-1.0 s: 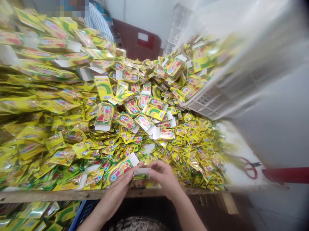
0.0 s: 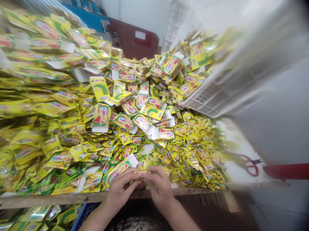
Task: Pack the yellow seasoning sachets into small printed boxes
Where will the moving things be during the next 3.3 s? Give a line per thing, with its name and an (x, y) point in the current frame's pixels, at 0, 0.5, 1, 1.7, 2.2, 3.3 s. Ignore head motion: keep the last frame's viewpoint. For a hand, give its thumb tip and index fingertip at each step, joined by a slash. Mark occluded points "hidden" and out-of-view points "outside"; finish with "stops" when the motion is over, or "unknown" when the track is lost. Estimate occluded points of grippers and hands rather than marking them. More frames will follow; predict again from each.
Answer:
small yellow-green printed box: (120, 169) (120, 169) (120, 169) (127, 170) (139, 169) (139, 174)
yellow seasoning sachets: hidden hidden hidden (148, 162) (153, 158) (140, 167)
right hand: (149, 178)/(145, 175) (155, 155)/(153, 155) (154, 157)/(154, 152) (153, 163)/(151, 158) (150, 160)/(149, 155) (146, 171)/(138, 168)

